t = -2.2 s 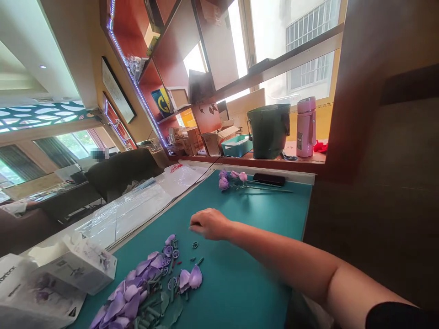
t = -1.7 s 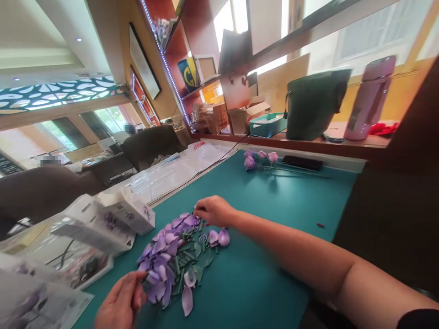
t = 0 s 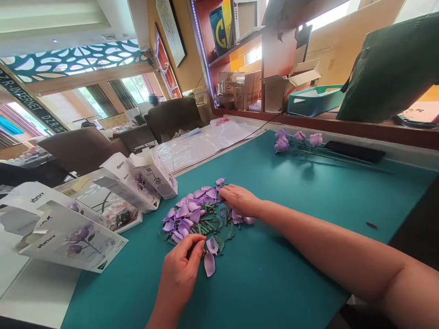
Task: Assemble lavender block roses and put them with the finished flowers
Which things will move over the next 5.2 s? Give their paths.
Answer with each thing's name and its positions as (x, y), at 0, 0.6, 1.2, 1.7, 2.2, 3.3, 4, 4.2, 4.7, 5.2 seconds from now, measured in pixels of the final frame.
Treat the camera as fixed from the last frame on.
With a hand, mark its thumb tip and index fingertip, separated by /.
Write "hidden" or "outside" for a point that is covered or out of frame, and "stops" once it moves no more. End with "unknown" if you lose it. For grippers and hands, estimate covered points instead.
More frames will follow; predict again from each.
green block stem assembly: (204, 241) (205, 238) (200, 238) (199, 238) (195, 238) (199, 237) (205, 239) stops
left hand: (204, 241)/(208, 244) (205, 241)/(206, 232) (202, 238)/(197, 235) (201, 238)/(196, 234) (199, 236)/(196, 234) (202, 235)/(198, 236) (210, 241)/(208, 240) (211, 242)/(209, 242) (209, 243)/(213, 241) (209, 244)/(214, 243)
right hand: (225, 202)/(221, 202) (207, 234)/(201, 234) (240, 222)/(235, 227) (217, 217)/(213, 211) (220, 221)/(218, 220) (234, 216)/(233, 218) (209, 231)/(209, 227) (209, 233)/(209, 230) (207, 238)/(208, 235) (208, 241)/(209, 238)

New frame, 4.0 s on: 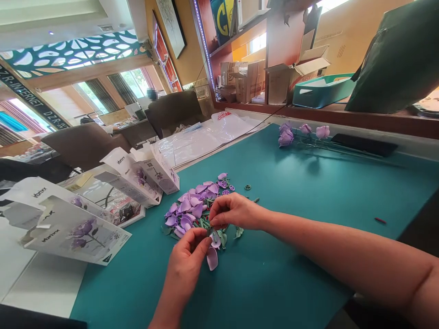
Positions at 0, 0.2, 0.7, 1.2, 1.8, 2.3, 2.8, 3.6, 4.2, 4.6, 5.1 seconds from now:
green tube connector: hidden hidden hidden hidden hidden (220, 215) (212, 214) (211, 225) stops
left hand: (213, 236)/(210, 235) (214, 237)/(212, 237) (212, 238)/(215, 236) (212, 239)/(216, 238) (205, 233)/(203, 227) (206, 234)/(204, 229) (211, 236)/(209, 232) (213, 238)/(212, 233) (212, 236)/(216, 237) stops
right hand: (211, 226)/(212, 222) (211, 229)/(211, 225) (210, 233)/(211, 230) (210, 236)/(211, 233) (225, 218)/(226, 224) (227, 223)/(227, 225) (212, 224)/(212, 218) (205, 218)/(218, 214) (203, 221)/(218, 216) (204, 224)/(217, 218) (204, 225)/(215, 219)

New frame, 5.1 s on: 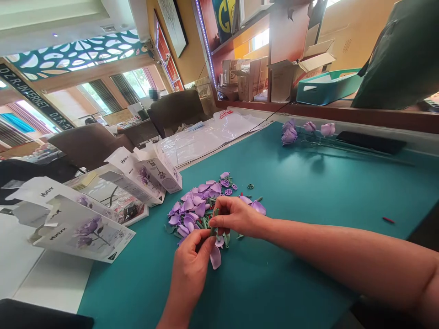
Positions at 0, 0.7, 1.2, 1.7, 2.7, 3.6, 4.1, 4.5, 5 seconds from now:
green block stem assembly: (213, 233) (213, 232) (206, 233) (205, 234) (210, 234) (208, 232) (201, 231) (202, 231) (206, 233)
green tube connector: (215, 224) (213, 225) (205, 222) (204, 224) hidden hidden hidden hidden hidden
small red axle pin: hidden hidden hidden (229, 211) (211, 224) (209, 222) (202, 219) (201, 220) (206, 224)
green tube connector: hidden hidden hidden hidden hidden hidden hidden (225, 208) (212, 216)
left hand: (215, 235)/(218, 237) (216, 234)/(219, 242) (210, 230)/(211, 226) (210, 230)/(209, 225) (216, 233)/(219, 239) (212, 232)/(216, 235) (206, 229)/(207, 227) (207, 229)/(209, 228) (210, 232)/(210, 227)
right hand: (207, 224)/(218, 218) (209, 219)/(218, 221) (237, 214)/(237, 215) (237, 216)/(235, 217) (210, 225)/(214, 223) (213, 216)/(214, 217) (228, 200)/(224, 203) (231, 212)/(232, 215) (215, 217)/(213, 220)

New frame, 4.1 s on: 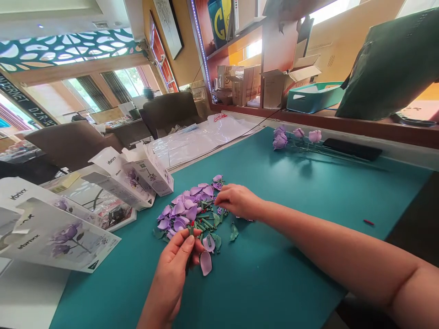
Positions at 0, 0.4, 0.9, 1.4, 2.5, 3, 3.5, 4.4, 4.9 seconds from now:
green block stem assembly: (191, 237) (192, 237) (196, 238) (201, 239) (201, 240) (201, 238) (202, 236) (193, 231) (196, 231)
green tube connector: hidden (217, 212) (203, 221) (204, 229) (204, 232) (205, 230) (204, 228) (196, 219) (199, 220)
left hand: (196, 234)/(197, 232) (197, 234)/(200, 233) (200, 237)/(201, 232) (203, 238)/(208, 236) (205, 240)/(210, 246) (203, 241)/(208, 253) (203, 240)/(208, 241) (195, 235)/(196, 230) (195, 235)/(197, 230)
right hand: (220, 203)/(216, 207) (223, 216)/(224, 219) (207, 221)/(204, 225) (206, 228)/(205, 232) (205, 235)/(202, 233) (204, 228)/(210, 234) (204, 229)/(206, 232) (223, 186)/(220, 190) (234, 195)/(231, 198)

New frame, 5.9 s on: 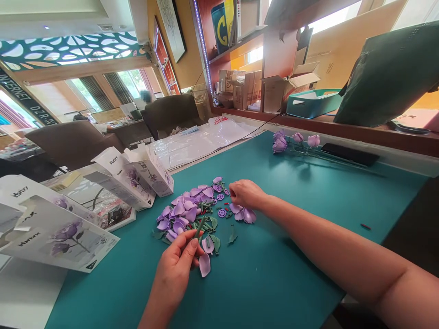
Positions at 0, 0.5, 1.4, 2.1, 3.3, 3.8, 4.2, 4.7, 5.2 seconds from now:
small red axle pin: (231, 194) (206, 216) (205, 221) (204, 227) (205, 230) (205, 230) (204, 232) stops
left hand: (198, 238)/(200, 234) (198, 238)/(200, 236) (201, 238)/(205, 237) (201, 239)/(205, 245) (202, 241)/(206, 252) (203, 239)/(209, 247) (204, 240)/(210, 246) (204, 241)/(207, 255) (203, 241)/(207, 253)
right hand: (236, 197)/(233, 199) (207, 219)/(208, 215) (205, 223)/(206, 222) (203, 228)/(205, 226) (204, 231)/(205, 230) (204, 232)/(204, 230) (204, 233)/(204, 233) (202, 236)/(205, 237) (202, 236)/(204, 237)

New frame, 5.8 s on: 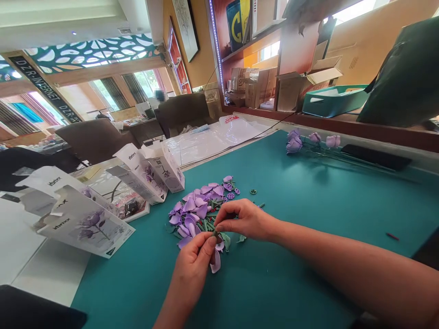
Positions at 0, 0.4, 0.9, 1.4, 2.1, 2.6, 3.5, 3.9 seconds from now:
right hand: (215, 230)/(217, 230) (217, 231)/(218, 232) (217, 232)/(219, 233) (217, 231)/(219, 233) (217, 234)/(220, 234) (216, 234)/(220, 236) (217, 233)/(219, 235) (225, 200)/(230, 208)

